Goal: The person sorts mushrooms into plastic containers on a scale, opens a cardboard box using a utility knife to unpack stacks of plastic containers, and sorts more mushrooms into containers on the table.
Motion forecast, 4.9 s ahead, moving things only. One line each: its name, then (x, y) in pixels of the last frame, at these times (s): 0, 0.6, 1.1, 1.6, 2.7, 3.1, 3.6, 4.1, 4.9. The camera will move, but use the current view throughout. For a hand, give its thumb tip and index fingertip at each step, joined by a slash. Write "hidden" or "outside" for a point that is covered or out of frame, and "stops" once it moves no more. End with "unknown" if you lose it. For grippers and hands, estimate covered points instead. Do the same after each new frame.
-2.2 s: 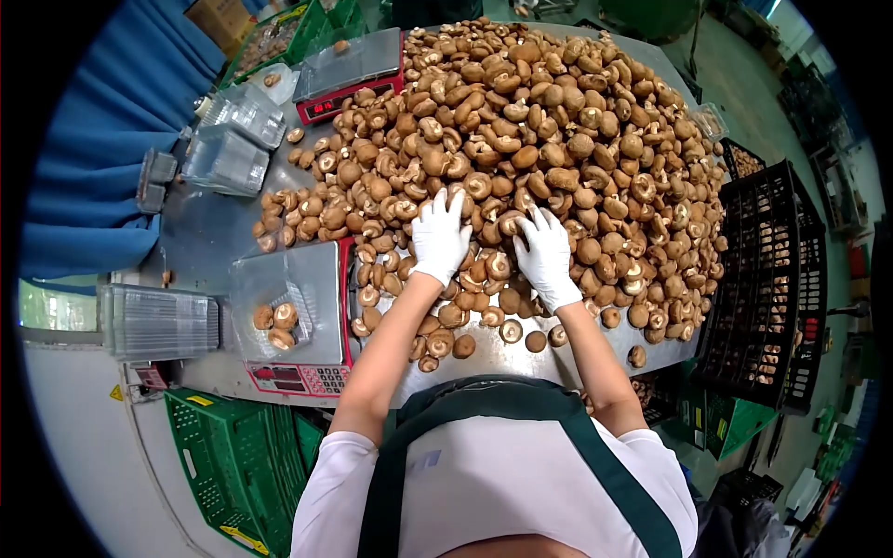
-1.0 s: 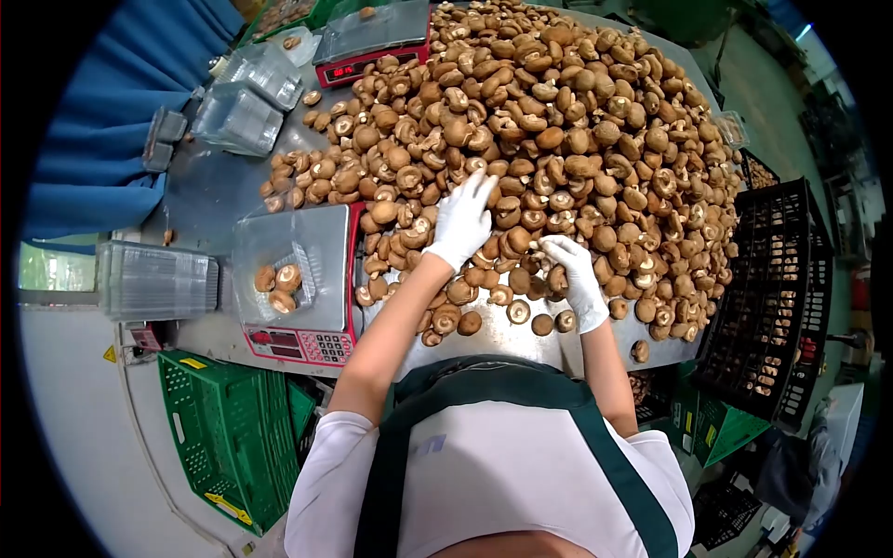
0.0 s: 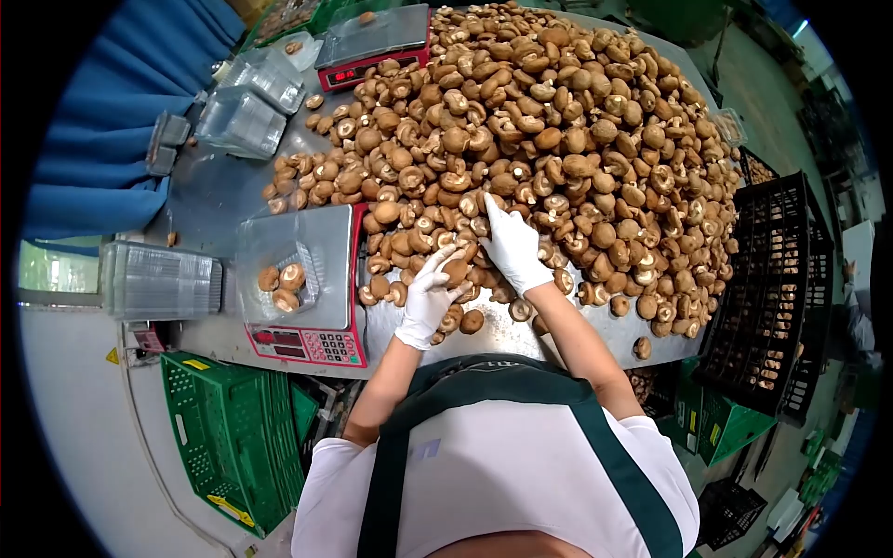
round brown mushroom: (455, 272) hidden hidden (476, 291) (433, 290) (433, 294) (399, 300) (255, 288) (348, 250)
brown mushroom: hidden hidden hidden hidden hidden hidden (486, 271) (510, 280) (508, 317)
left hand: (439, 273)/(454, 247) (460, 273)/(491, 279) (476, 287)/(495, 288) (459, 273)/(490, 272) (418, 267)/(457, 257) (421, 273)/(464, 275) (371, 272)/(400, 271) (256, 283)/(244, 275) (360, 269)/(344, 242)
right hand: (487, 233)/(488, 193) (487, 263)/(492, 224) (475, 282)/(471, 258) (492, 200)/(497, 185) (471, 235)/(463, 219) (480, 266)/(479, 250) (493, 271)/(486, 258) (537, 267)/(508, 263) (504, 297)/(485, 299)

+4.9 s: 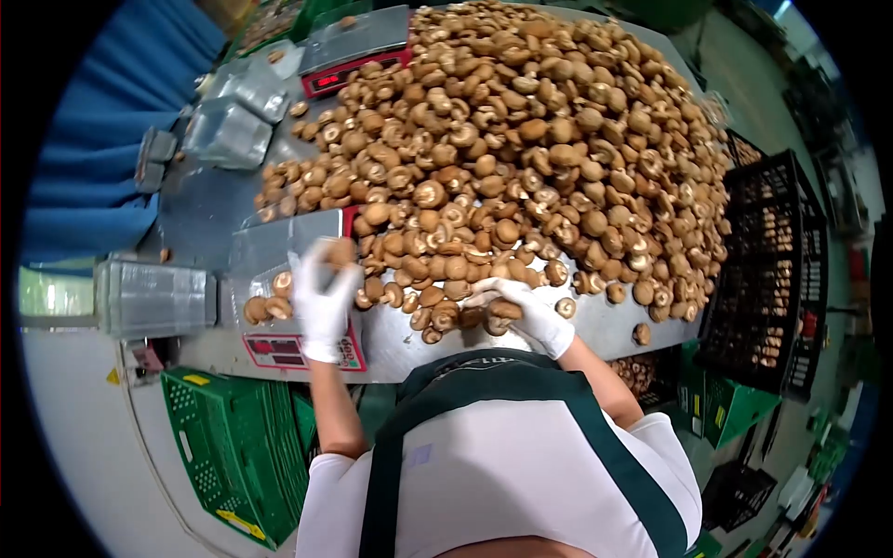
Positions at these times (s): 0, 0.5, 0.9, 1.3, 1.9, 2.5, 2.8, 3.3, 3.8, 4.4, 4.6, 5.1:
brown mushroom with pale stem: (497, 325) (497, 325) (497, 325) (497, 325) (497, 322) (490, 303) (478, 306) (267, 269) (233, 307) hidden hidden hidden
left hand: (353, 270)/(335, 244) (494, 300)/(491, 266) (499, 310)/(498, 282) (501, 316)/(499, 294) (511, 325)/(510, 305) (496, 285)/(519, 291) (486, 289)/(504, 296) (248, 271)/(235, 268) (241, 333)/(237, 323) (332, 525)/(331, 523) (350, 554)/(351, 554) outside
right hand: (499, 290)/(480, 293) (613, 384)/(617, 359) (594, 279)/(608, 257) (600, 274)/(602, 262) (565, 256)/(585, 238) (543, 289)/(553, 278) (593, 249)/(606, 236) (490, 290)/(494, 277) (307, 342)/(309, 329) (304, 423)/(301, 419) (333, 446)/(329, 439) (322, 498)/(323, 489)

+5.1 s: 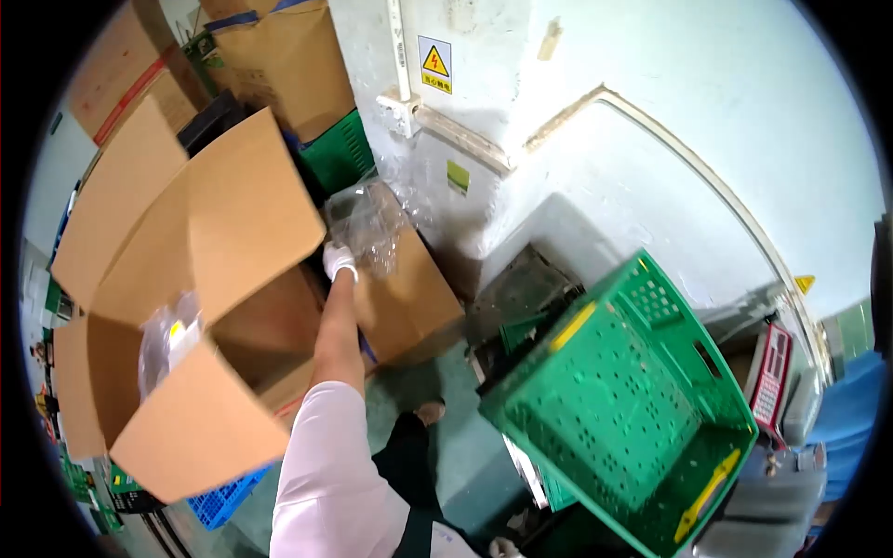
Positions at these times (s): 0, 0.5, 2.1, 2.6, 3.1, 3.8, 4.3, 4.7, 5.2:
clear plastic clamshell container: (361, 223) hidden outside hidden hidden hidden hidden hidden hidden

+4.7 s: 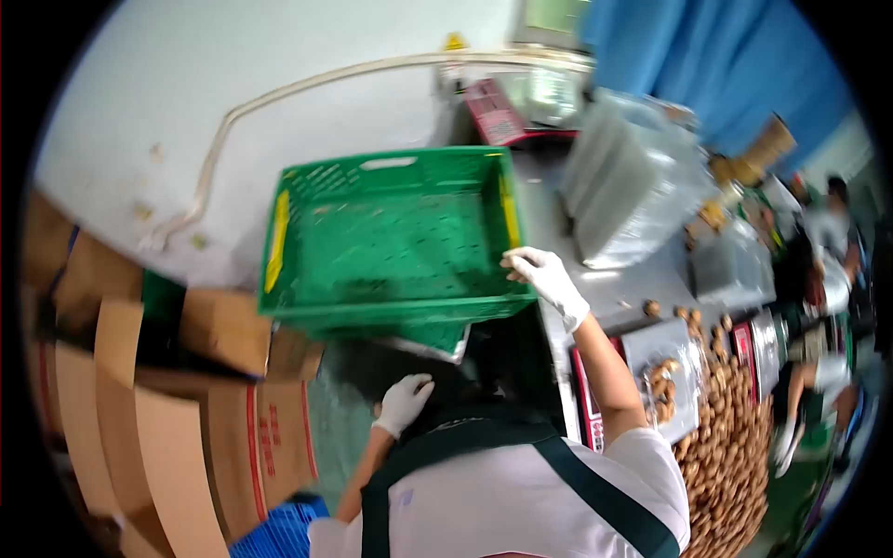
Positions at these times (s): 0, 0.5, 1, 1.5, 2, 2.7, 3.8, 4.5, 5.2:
orange utility knife: hidden hidden hidden hidden hidden hidden hidden (344, 378) (272, 380)
left hand: (431, 386)/(428, 378) (350, 397)/(350, 391) (315, 398)/(318, 393) (334, 386)/(336, 380) (345, 396)/(347, 390) (421, 386)/(417, 380) (468, 397)/(477, 387) (344, 377)/(353, 371) (265, 380)/(280, 378)
right hand: (514, 260)/(508, 258) (402, 343)/(406, 336) (368, 423)/(368, 423) (363, 422)/(364, 422) (364, 422)/(366, 424) (411, 405)/(409, 405) (488, 398)/(489, 395) (362, 400)/(359, 384) (270, 385)/(275, 390)

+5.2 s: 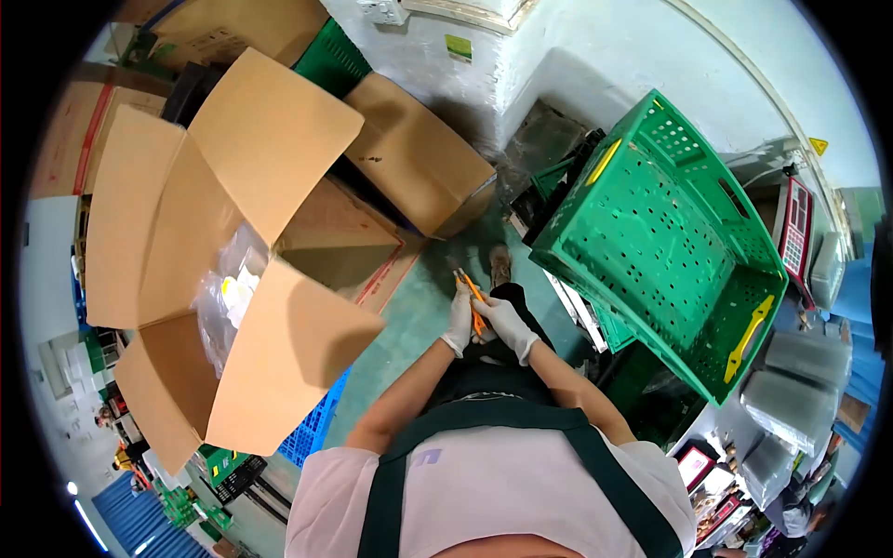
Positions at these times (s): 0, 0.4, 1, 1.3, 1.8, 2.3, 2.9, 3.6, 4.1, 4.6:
orange utility knife: (472, 290) (472, 214) (439, 247) (428, 187) (368, 110) (414, 159) (422, 163) (459, 207) (491, 252) (510, 288)
left hand: (462, 282)/(478, 288) (432, 299)/(439, 305) (407, 322)/(416, 326) (400, 323)/(408, 327) (416, 338)/(424, 344) (422, 323)/(430, 325) (419, 312)/(426, 315) (425, 290)/(432, 292) (440, 236)/(450, 240) (431, 216)/(441, 217)
right hand: (473, 301)/(468, 303) (469, 224)/(470, 223) (434, 253)/(441, 245) (423, 201)/(432, 189) (375, 121)/(369, 111) (420, 171)/(417, 158) (433, 179)/(428, 164) (463, 220)/(461, 202) (490, 264)/(496, 257) (514, 294)/(515, 304)

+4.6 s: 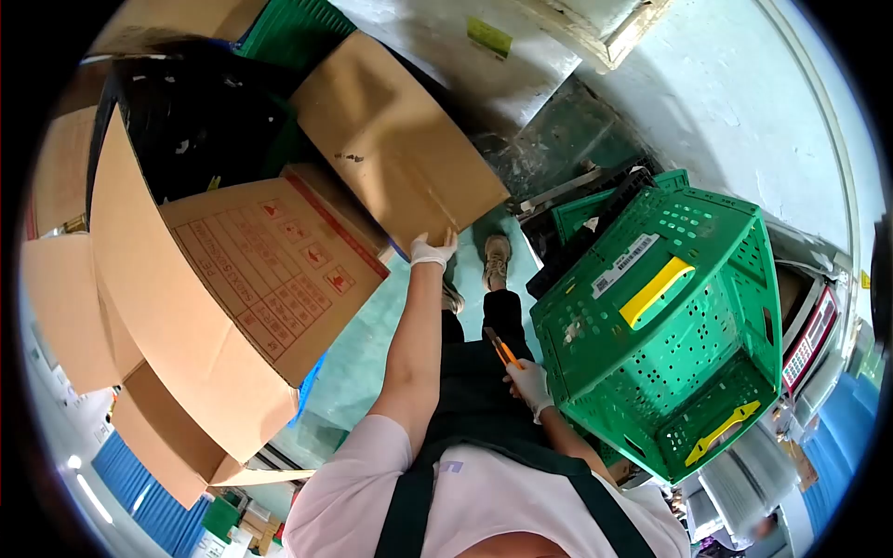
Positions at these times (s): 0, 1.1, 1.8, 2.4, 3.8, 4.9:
orange utility knife: (504, 352) (500, 365) (504, 426) (499, 419) hidden hidden
left hand: (422, 233)/(435, 232) (458, 243)/(449, 233) (438, 246)/(437, 238) (423, 254)/(405, 245) (469, 282)/(461, 275) (439, 181)/(406, 157)
right hand: (507, 362)/(506, 370) (507, 384)/(501, 371) (513, 445)/(507, 421) (509, 439)/(496, 417) (428, 288)/(433, 276) (476, 172)/(461, 153)

